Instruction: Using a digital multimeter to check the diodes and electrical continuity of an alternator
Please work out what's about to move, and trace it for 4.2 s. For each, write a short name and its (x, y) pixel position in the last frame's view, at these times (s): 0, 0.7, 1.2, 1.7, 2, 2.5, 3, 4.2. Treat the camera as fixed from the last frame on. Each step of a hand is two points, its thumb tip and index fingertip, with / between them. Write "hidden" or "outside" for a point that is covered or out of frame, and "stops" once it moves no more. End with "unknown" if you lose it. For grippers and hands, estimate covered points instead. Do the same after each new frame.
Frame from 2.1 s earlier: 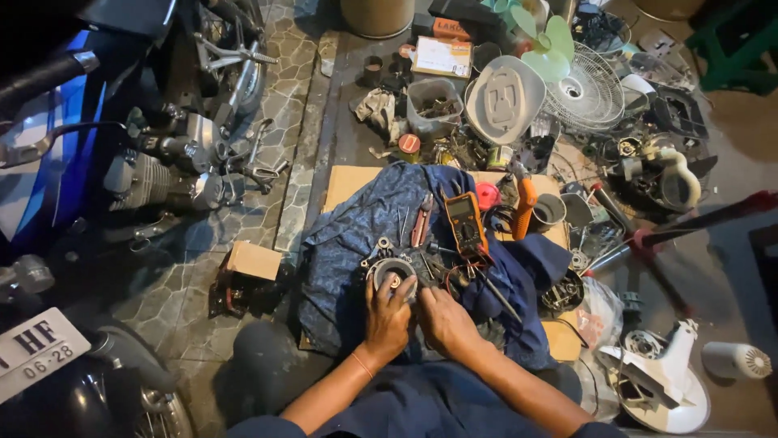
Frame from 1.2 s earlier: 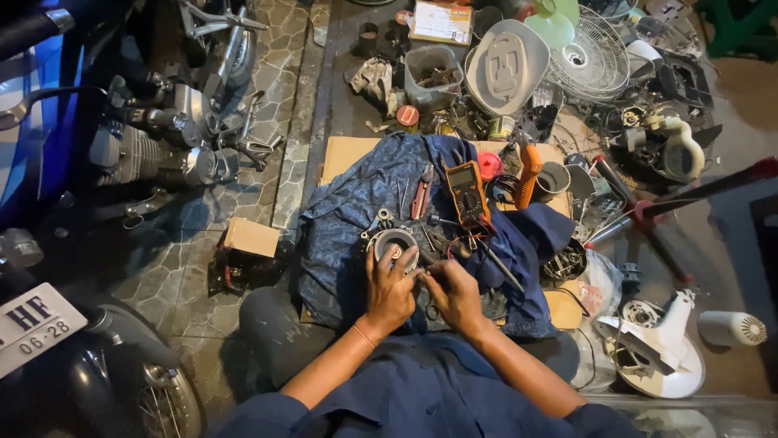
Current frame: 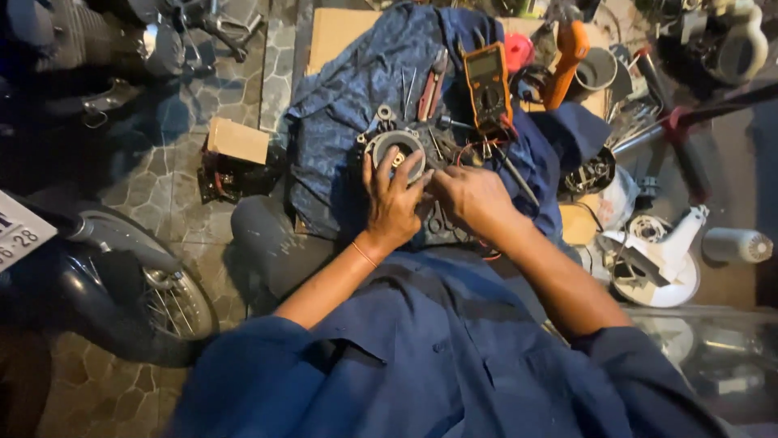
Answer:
dark-handled screwdriver with pale end: hidden (448, 178) (509, 153) (481, 159) (476, 161) (471, 169) (467, 172) (471, 163)
right hand: (447, 186)/(436, 178) (472, 194)/(474, 189) (506, 163)/(528, 132) (481, 159)/(497, 132) (476, 162)/(490, 136) (471, 175)/(502, 150) (476, 160)/(476, 135) (474, 156)/(499, 121)

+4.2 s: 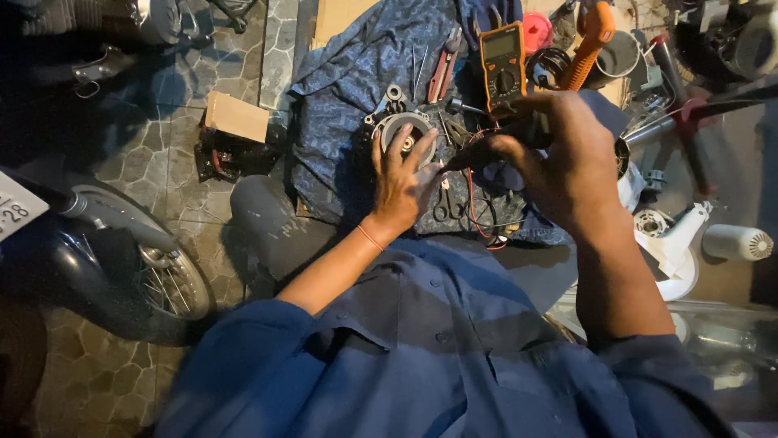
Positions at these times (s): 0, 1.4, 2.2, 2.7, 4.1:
dark-handled screwdriver with pale end: (489, 150) (481, 156) (480, 163) (478, 156) (465, 164)
left hand: (445, 179)/(452, 159) (447, 172)/(441, 169) (437, 169)/(450, 160) (445, 174)/(441, 171) (446, 174)/(433, 168)
right hand: (492, 143)/(521, 106) (485, 161)/(482, 115) (491, 153)/(496, 105) (472, 161)/(489, 113) (484, 174)/(505, 176)

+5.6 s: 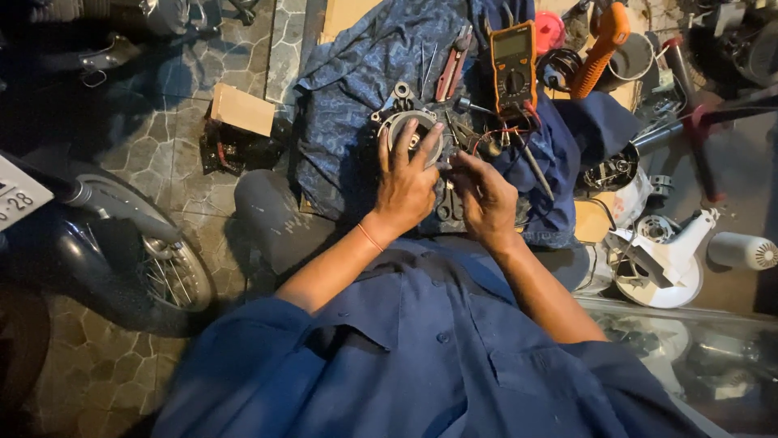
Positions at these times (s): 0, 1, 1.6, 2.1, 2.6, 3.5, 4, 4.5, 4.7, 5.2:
dark-handled screwdriver with pale end: (462, 179) (472, 189) hidden hidden (477, 188) (477, 188) (477, 188) (477, 188) (468, 172) (547, 104)
left hand: (434, 175)/(439, 169) (449, 168)/(436, 168) (465, 188)/(473, 183) (398, 180)/(391, 160) (423, 153)/(414, 127) (416, 126)/(412, 105) (435, 122)/(433, 95) (441, 102)/(439, 96) (440, 102)/(435, 98) (442, 106)/(438, 102)
right hand: (457, 174)/(458, 154) (501, 167)/(488, 150) (466, 171)/(465, 174) (454, 136)/(458, 133) (486, 109)/(492, 88) (454, 87)/(459, 74) (430, 102)/(435, 91) (497, 175)/(491, 166) (496, 195)/(493, 188) (544, 92)/(561, 82)

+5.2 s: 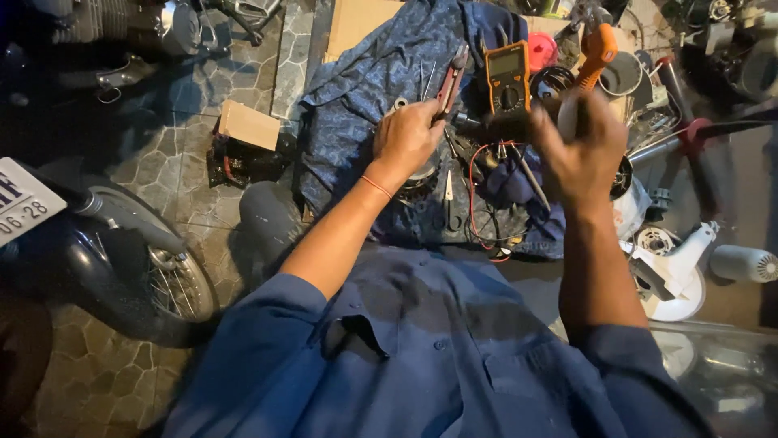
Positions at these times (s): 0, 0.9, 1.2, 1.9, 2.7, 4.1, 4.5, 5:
dark-handled screwdriver with pale end: (523, 124) (480, 56) (520, 19) (521, 51) outside outside outside outside
left hand: (442, 124)/(439, 120) (449, 117)/(440, 125) (447, 119)/(444, 127) (440, 120)/(443, 120) (444, 159)/(406, 119) (440, 158)/(411, 119) (439, 159)/(411, 120) (434, 158)/(410, 124)
right hand: (538, 110)/(554, 102) (476, 46)/(491, 40) (471, 100)/(471, 93) (484, 89)/(487, 64) (499, 24)/(488, 30) (486, 43)/(475, 57) (482, 86)/(477, 94) (472, 46)/(493, 50)

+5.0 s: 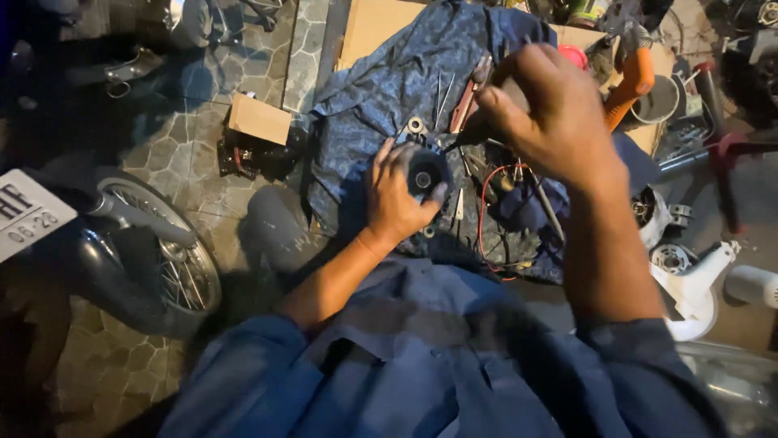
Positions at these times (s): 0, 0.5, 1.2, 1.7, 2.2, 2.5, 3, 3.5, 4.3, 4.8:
dark-handled screwdriver with pale end: (486, 119) (476, 130) (478, 143) (480, 145) (476, 137) (484, 136) (557, 152) (472, 214) (473, 224) (473, 224)
left hand: (440, 185)/(417, 149) (452, 156)/(456, 123) (476, 154)/(463, 126) (469, 150)/(461, 106) (463, 133)/(464, 128) (450, 146)/(452, 127) (453, 145)/(451, 138) (458, 146)/(453, 138) (443, 137)/(459, 132) (438, 142)/(451, 140)
right hand: (484, 93)/(507, 91) (470, 122)/(499, 98) (463, 140)/(477, 100) (482, 128)/(468, 96) (474, 114)/(486, 73) (489, 123)/(479, 81) (582, 119)/(610, 90) (471, 190)/(466, 177) (460, 135)/(458, 130) (456, 133)/(476, 140)

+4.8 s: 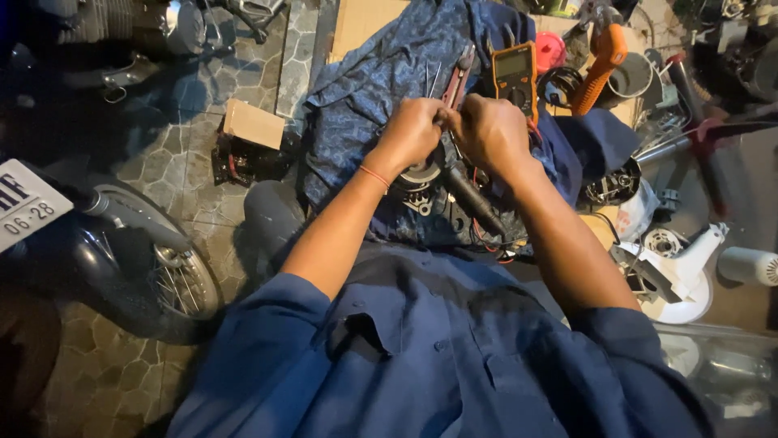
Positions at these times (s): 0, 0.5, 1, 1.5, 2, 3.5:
right hand: (451, 115)/(471, 122) (463, 120)/(454, 113) (459, 115)/(459, 118) (456, 117)/(466, 117) (462, 112)/(465, 107) (460, 121)/(457, 112)

